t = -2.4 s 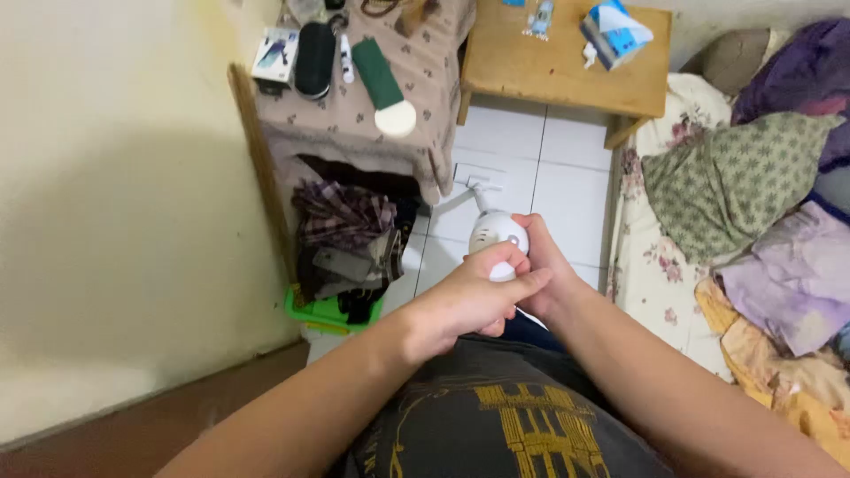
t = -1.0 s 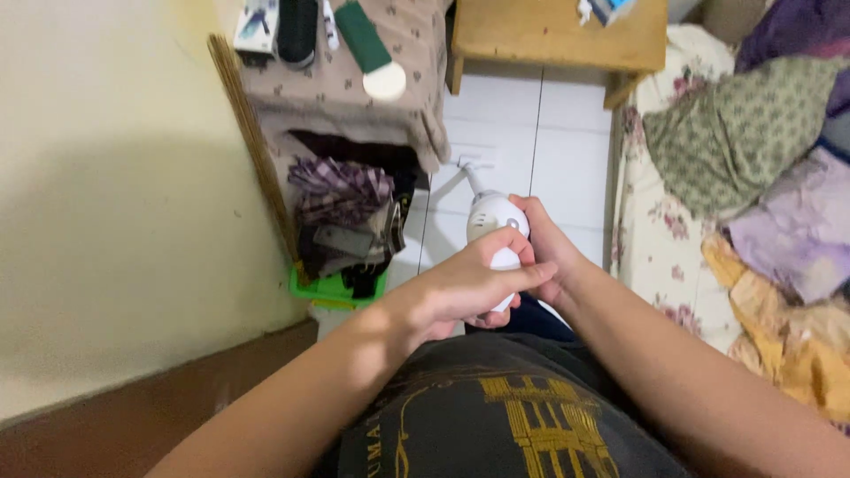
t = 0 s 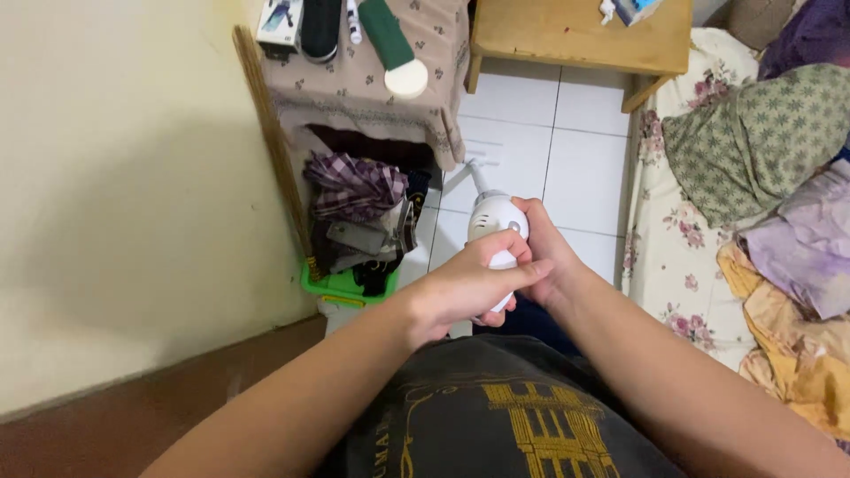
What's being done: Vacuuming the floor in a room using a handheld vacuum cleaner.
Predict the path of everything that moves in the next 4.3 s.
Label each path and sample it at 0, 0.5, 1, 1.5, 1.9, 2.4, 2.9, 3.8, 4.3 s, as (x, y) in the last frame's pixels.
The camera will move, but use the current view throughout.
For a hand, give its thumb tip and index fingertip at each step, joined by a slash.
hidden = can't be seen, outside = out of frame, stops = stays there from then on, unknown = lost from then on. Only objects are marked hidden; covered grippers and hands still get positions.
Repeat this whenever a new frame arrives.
white stick vacuum cleaner: (495, 215) (534, 145) (504, 232) (488, 379) outside outside outside (471, 402) outside
left hand: (550, 263)/(528, 271) (589, 184)/(565, 193) (537, 273)/(547, 284) (469, 413)/(470, 355) outside outside outside (468, 470)/(486, 391) outside
right hand: (515, 200)/(480, 226) (553, 135)/(510, 166) (523, 225)/(487, 263) (504, 380)/(466, 393) outside/(416, 462) outside outside (476, 408)/(477, 381) outside

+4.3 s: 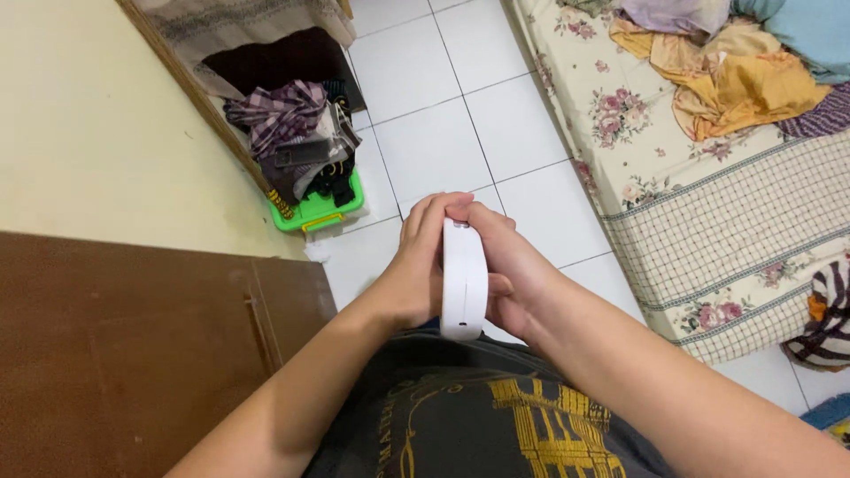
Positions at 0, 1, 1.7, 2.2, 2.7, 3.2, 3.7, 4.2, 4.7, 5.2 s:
white stick vacuum cleaner: (460, 230) (435, 140) (497, 193) (529, 215) (443, 131) (432, 132) (549, 204) (580, 225) (480, 143) (474, 136)
left hand: (503, 295)/(465, 196) (452, 203)/(440, 136) (490, 250)/(510, 177) (536, 262)/(540, 196) (444, 177)/(462, 119) (433, 175)/(450, 127) (554, 248)/(559, 187) (580, 270)/(592, 209) (484, 188)/(497, 127) (472, 185)/(484, 122)
right hand: (455, 209)/(438, 232) (434, 146)/(408, 174) (492, 215)/(483, 233) (530, 226)/(511, 253) (446, 147)/(434, 166) (427, 150)/(466, 142) (554, 214)/(540, 235) (594, 238)/(578, 250) (472, 166)/(510, 146) (469, 161)/(506, 145)

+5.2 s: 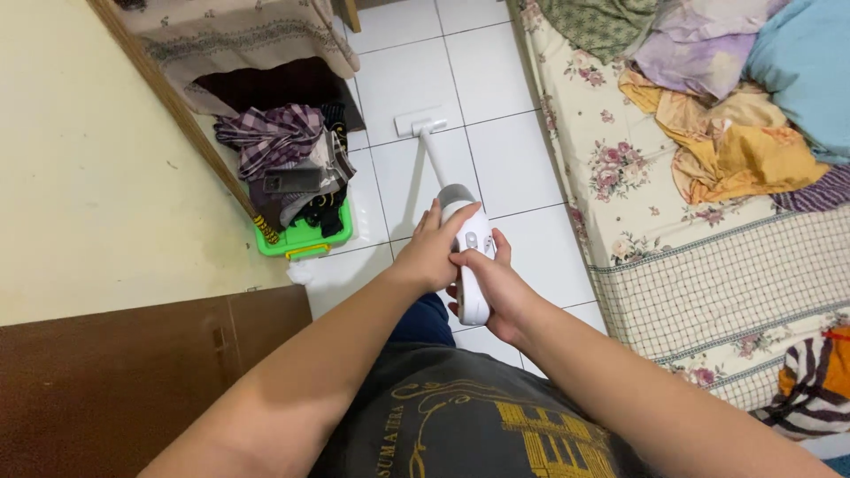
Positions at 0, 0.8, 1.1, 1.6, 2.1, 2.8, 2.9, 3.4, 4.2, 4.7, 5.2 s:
white stick vacuum cleaner: (465, 220) (613, 400) (582, 362) (510, 226) (488, 182) (663, 363) (678, 376) (602, 277) (532, 162) (657, 315) (740, 371)
left hand: (459, 265)/(476, 204) (616, 414)/(626, 378) (574, 377)/(596, 339) (495, 268)/(529, 209) (482, 229)/(505, 167) (664, 400)/(666, 334) (681, 416)/(681, 343) (597, 317)/(613, 259) (517, 212)/(539, 145) (636, 358)/(665, 290) (713, 411)/(747, 345)
right hand: (455, 256)/(496, 230) (622, 439)/(601, 435) (583, 411)/(566, 384) (510, 254)/(541, 237) (487, 206)/(521, 193) (689, 401)/(656, 399) (708, 414)/(673, 410) (621, 316)/(616, 279) (536, 190)/(561, 182) (674, 358)/(674, 314) (780, 416)/(736, 420)

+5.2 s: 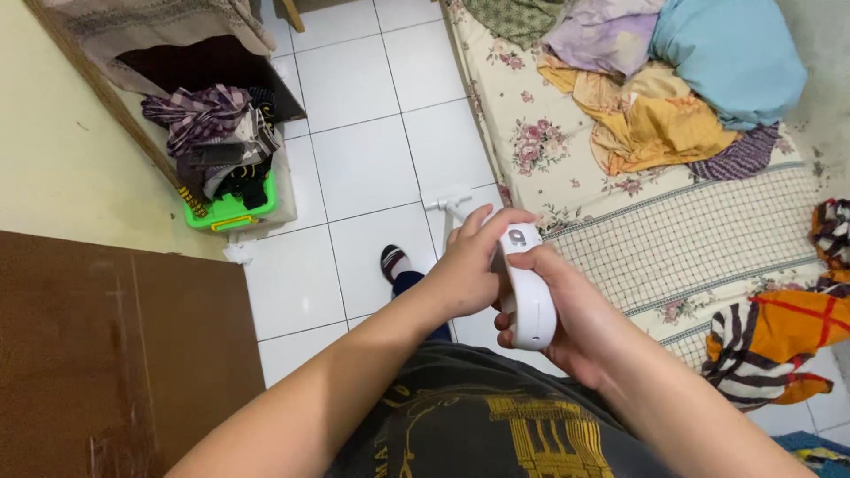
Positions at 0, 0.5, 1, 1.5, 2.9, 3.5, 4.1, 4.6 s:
white stick vacuum cleaner: (515, 236) (463, 141) (442, 101) (508, 170) (507, 27) outside outside (502, 40)
left hand: (513, 284)/(532, 221) (459, 184)/(480, 126) (439, 145)/(450, 91) (500, 223)/(517, 153) (532, 4)/(497, 32) outside outside (571, 6)/(506, 44)
right hand: (520, 256)/(504, 273) (460, 152)/(475, 147) (440, 113)/(470, 112) (515, 178)/(495, 203) (520, 38)/(494, 61) outside outside (509, 21)/(480, 65)

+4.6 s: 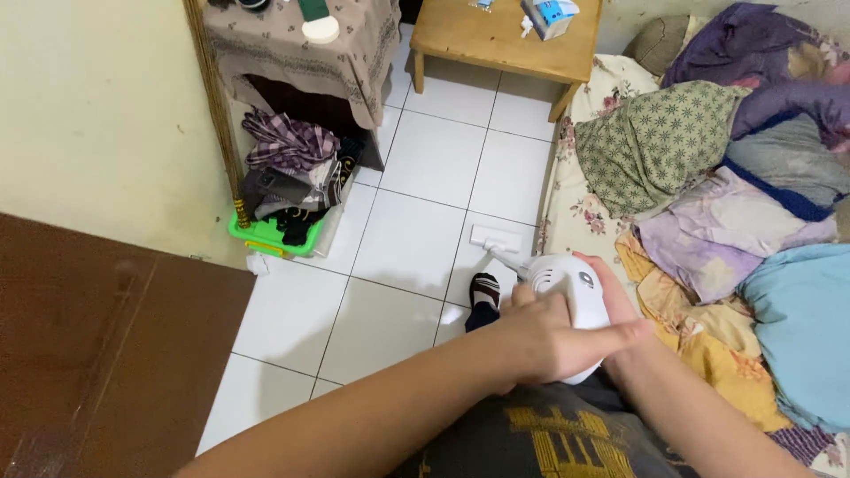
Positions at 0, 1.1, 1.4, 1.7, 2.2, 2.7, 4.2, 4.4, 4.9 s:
white stick vacuum cleaner: (560, 280) (610, 81) (601, 74) (594, 87) (549, 162) (527, 204) (480, 133) (448, 160) (473, 123)
left hand: (638, 337)/(562, 291) (666, 87)/(645, 70) (652, 87)/(640, 89) (646, 100)/(630, 106) (613, 176)/(604, 177) (583, 240)/(576, 229) (506, 165)/(506, 153) (476, 188)/(474, 178) (496, 161)/(499, 148)
right hand: (577, 252)/(531, 273) (632, 83)/(592, 115) (616, 75)/(590, 98) (614, 85)/(579, 108) (577, 148)/(543, 166) (554, 185)/(512, 206) (501, 124)/(472, 153) (476, 149)/(451, 178) (494, 117)/(459, 145)

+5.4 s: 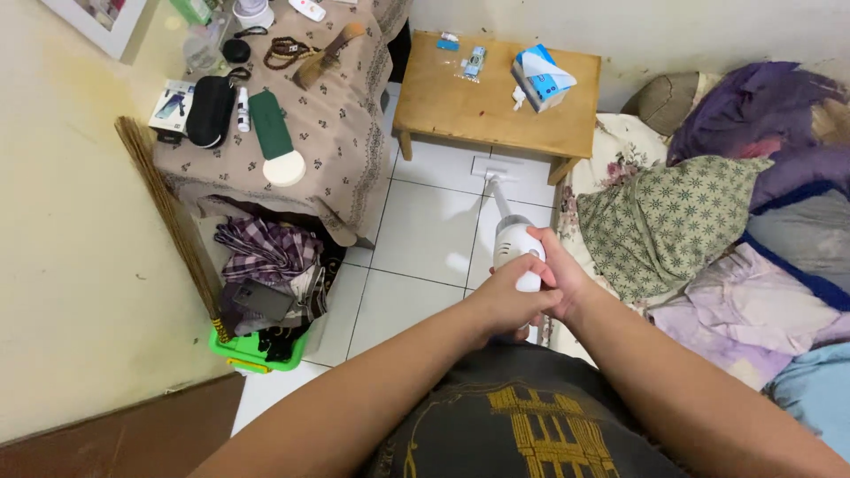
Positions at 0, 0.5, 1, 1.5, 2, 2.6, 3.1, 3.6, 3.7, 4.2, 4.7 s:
white stick vacuum cleaner: (518, 243) (493, 288) (394, 447) (394, 421) (461, 241) (436, 291) outside (365, 412) (388, 365) (455, 221) (411, 276)
left hand: (561, 298)/(550, 286) (531, 337)/(526, 334) outside outside (480, 305)/(485, 284) (450, 371)/(457, 348) outside outside (395, 466)/(404, 432) (469, 289)/(472, 268) (423, 351)/(430, 325)
right hand: (532, 227)/(498, 254) (508, 271)/(473, 300) (434, 412)/(404, 447) (429, 384)/(392, 411) (488, 228)/(451, 253) (460, 280)/(420, 304) (352, 446)/outside (380, 391)/(369, 398) (395, 356)/(404, 347) (465, 215)/(488, 224) (416, 264)/(429, 264)

